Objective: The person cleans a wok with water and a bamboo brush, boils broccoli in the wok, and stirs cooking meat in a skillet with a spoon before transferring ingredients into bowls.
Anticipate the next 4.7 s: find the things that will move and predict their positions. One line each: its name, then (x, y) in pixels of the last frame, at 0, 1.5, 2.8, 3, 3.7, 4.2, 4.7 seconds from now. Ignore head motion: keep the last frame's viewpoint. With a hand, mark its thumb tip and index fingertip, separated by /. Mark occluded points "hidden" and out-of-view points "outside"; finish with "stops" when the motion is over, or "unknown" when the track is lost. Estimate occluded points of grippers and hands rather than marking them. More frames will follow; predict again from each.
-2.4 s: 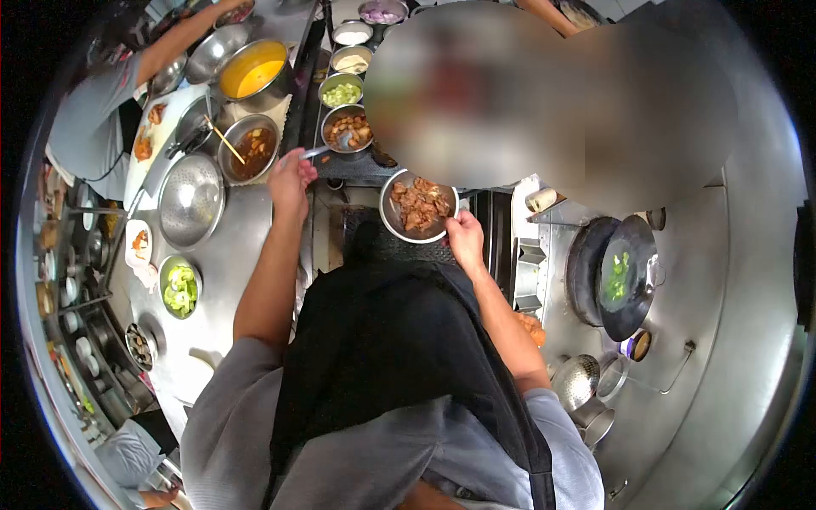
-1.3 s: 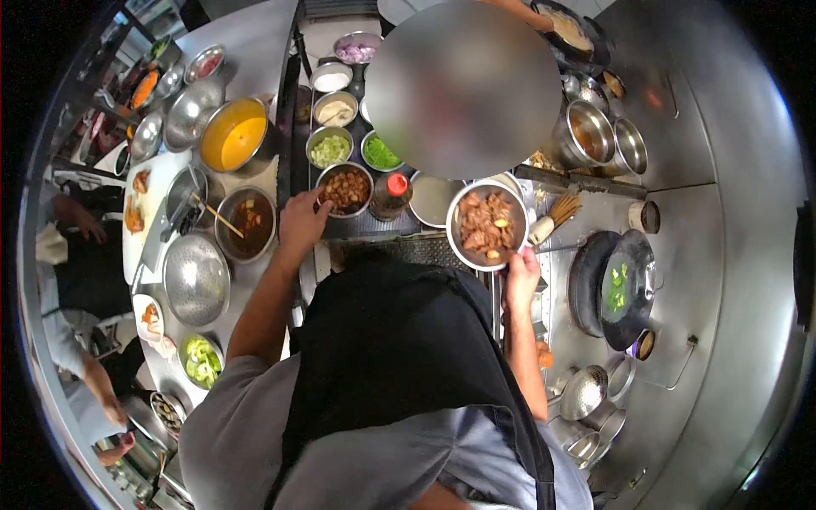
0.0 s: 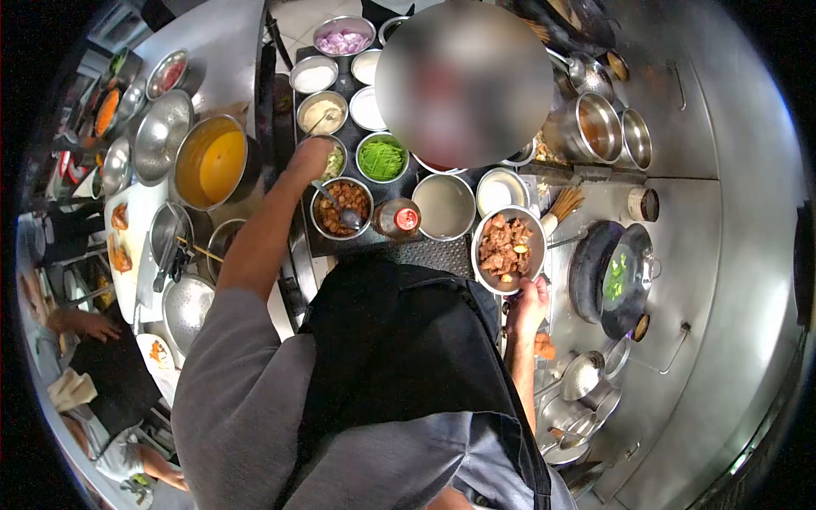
steel bowl of meat pieces: (509, 250) (288, 413) hidden hidden hidden hidden hidden
long ladle with wooden handle: (569, 436) (569, 436) (569, 436) (569, 436) (581, 438) (613, 390) (622, 391)
left hand: (322, 154)/(326, 151) (376, 448)/(372, 442) (376, 295)/(374, 296) (405, 294)/(403, 295) (424, 330)/(422, 334) (438, 351)/(436, 350) (411, 361)/(407, 359)
right hand: (526, 277)/(525, 276) (317, 389)/(316, 384) (431, 415)/(427, 413) (460, 411)/(457, 408) (576, 433)/(575, 432) (599, 396)/(597, 395) (602, 402)/(601, 401)

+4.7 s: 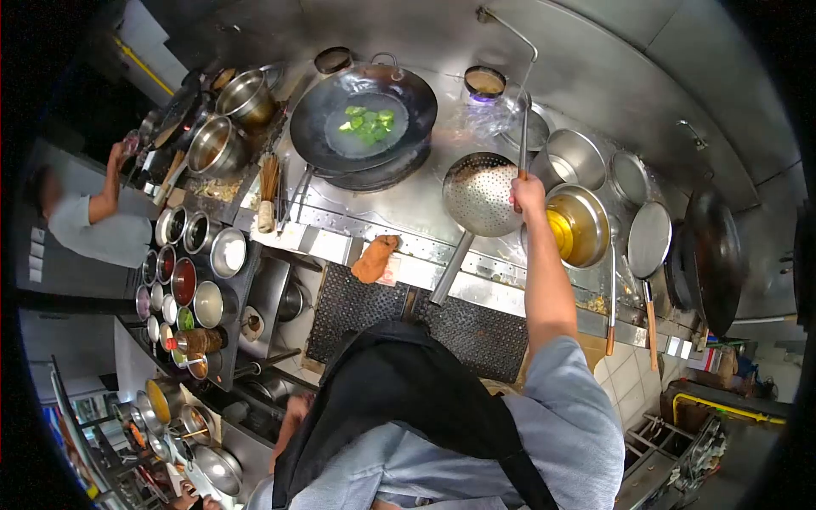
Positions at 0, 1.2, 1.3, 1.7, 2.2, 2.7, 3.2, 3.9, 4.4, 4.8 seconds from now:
long ladle with wooden handle: (524, 138) (402, 191) (391, 200) (508, 228) (562, 261) (557, 257) (549, 256) stops
left hand: (308, 389)/(313, 390) (275, 294)/(278, 293) (274, 298)/(278, 297) (283, 346)/(287, 348) (300, 289)/(301, 296) (298, 378)/(300, 378) (264, 379)/(265, 377) (266, 364)/(265, 360) (261, 369)/(261, 367) (263, 363)/(264, 358)
right hand: (516, 182)/(515, 182) (402, 218)/(393, 212) (384, 229)/(386, 220) (474, 277)/(500, 255) (548, 283)/(552, 280) (513, 280)/(546, 274) (445, 360)/(446, 364) (393, 379)/(393, 381) (375, 408)/(378, 409) (370, 393)/(368, 397)

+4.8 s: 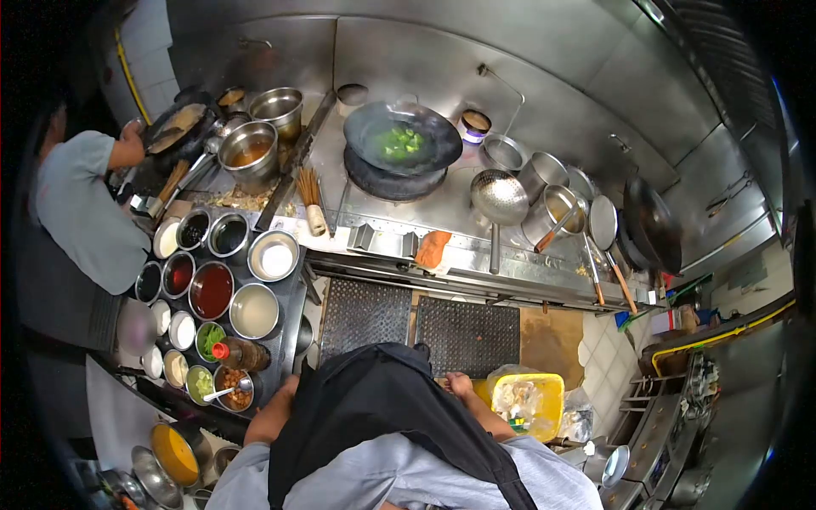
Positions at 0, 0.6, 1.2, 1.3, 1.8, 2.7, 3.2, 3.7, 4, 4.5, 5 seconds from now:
metal tongs: (338, 208) (338, 208) (338, 208) (338, 208) (338, 208) (335, 209) (372, 200) (424, 209) (456, 205) (461, 193) (469, 210)
bamboo wok brush: (311, 201) (311, 201) (311, 201) (311, 201) (311, 201) (311, 201) (311, 201) (311, 193) (309, 154) (314, 152) (317, 174)
left hand: (311, 382)/(307, 380) (309, 389)/(304, 389) (309, 383)/(305, 384) (309, 383)/(305, 385) (309, 385)/(305, 387) (340, 233)/(334, 235) (384, 213)/(385, 218) (328, 212)/(309, 198) (309, 170)/(301, 158) (312, 156)/(310, 152) (314, 176)/(309, 171)
right hand: (446, 373)/(446, 378) (446, 376)/(446, 386) (448, 377)/(447, 380) (448, 376)/(446, 380) (445, 377)/(446, 382) (469, 330)/(467, 331) (396, 208)/(388, 218) (433, 222)/(428, 222) (454, 232)/(456, 224) (466, 221)/(462, 226) (471, 233)/(467, 235)

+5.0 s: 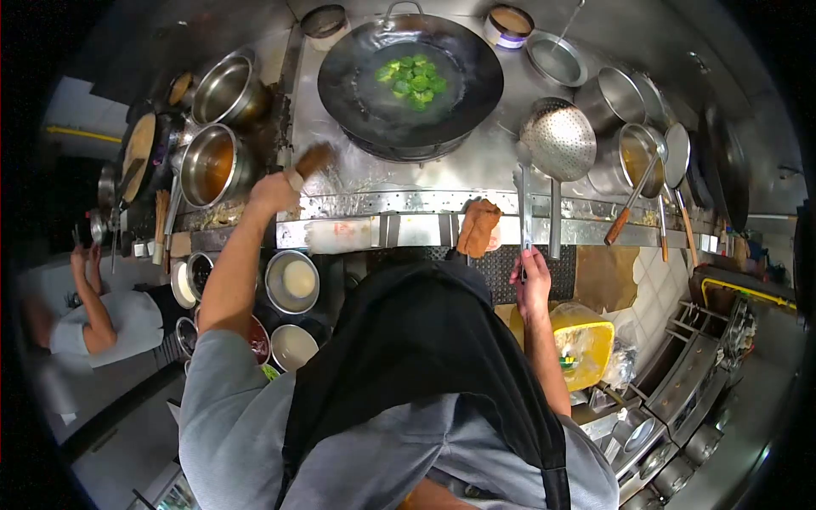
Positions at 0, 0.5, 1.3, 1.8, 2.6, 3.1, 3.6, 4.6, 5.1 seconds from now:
long ladle with wooden handle: (635, 194) (635, 194) (635, 194) (635, 194) (635, 194) (635, 188) (562, 179) (331, 237) (338, 240)
metal tongs: (525, 210) (535, 215) (485, 222) (372, 211) (353, 213) stops
bamboo wok brush: (303, 170) (397, 192) (271, 211) (275, 207) (315, 196) (321, 205) stops
left hand: (296, 194)/(289, 182) (376, 218)/(383, 197) (254, 222)/(259, 216) (257, 230)/(261, 207) (328, 239)/(311, 217) (373, 341)/(374, 335) (372, 361)/(374, 360) (333, 368)/(332, 357) (332, 374)/(332, 363)
right hand: (527, 251)/(523, 249) (536, 254)/(531, 252) (504, 279)/(504, 267) (393, 241)/(406, 219) (393, 257)/(397, 241) (614, 210)/(613, 217) (536, 285)/(538, 270) (370, 291)/(375, 280) (377, 291)/(370, 280)

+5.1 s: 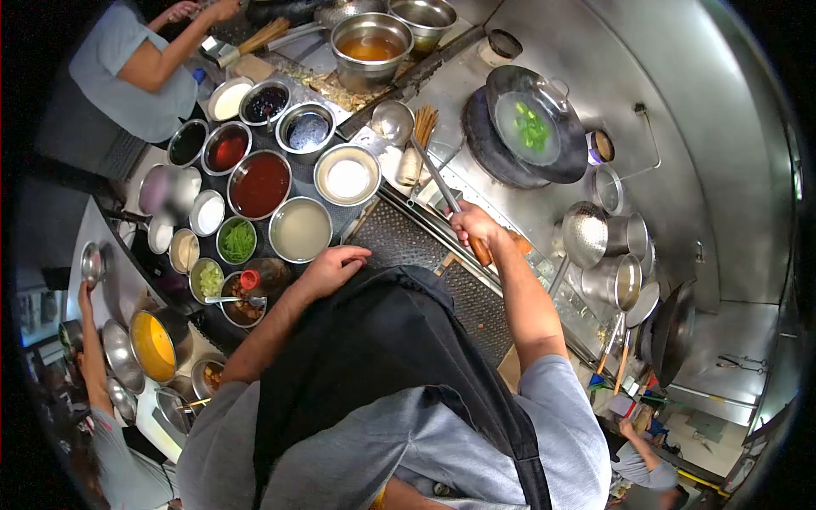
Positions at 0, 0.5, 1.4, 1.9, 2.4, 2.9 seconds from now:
long ladle with wooden handle: (432, 172) (466, 175) (511, 422) (649, 282) (622, 214) (641, 214)
left hand: (360, 264)/(368, 254) (380, 272)/(389, 263) (445, 279)/(451, 277) (413, 250)/(416, 248) (359, 312)/(362, 310) (386, 276)/(390, 271)
right hand: (454, 224)/(447, 214) (471, 252)/(461, 238) (478, 423)/(480, 429) (602, 306)/(607, 303) (610, 224)/(610, 225) (625, 235)/(625, 235)

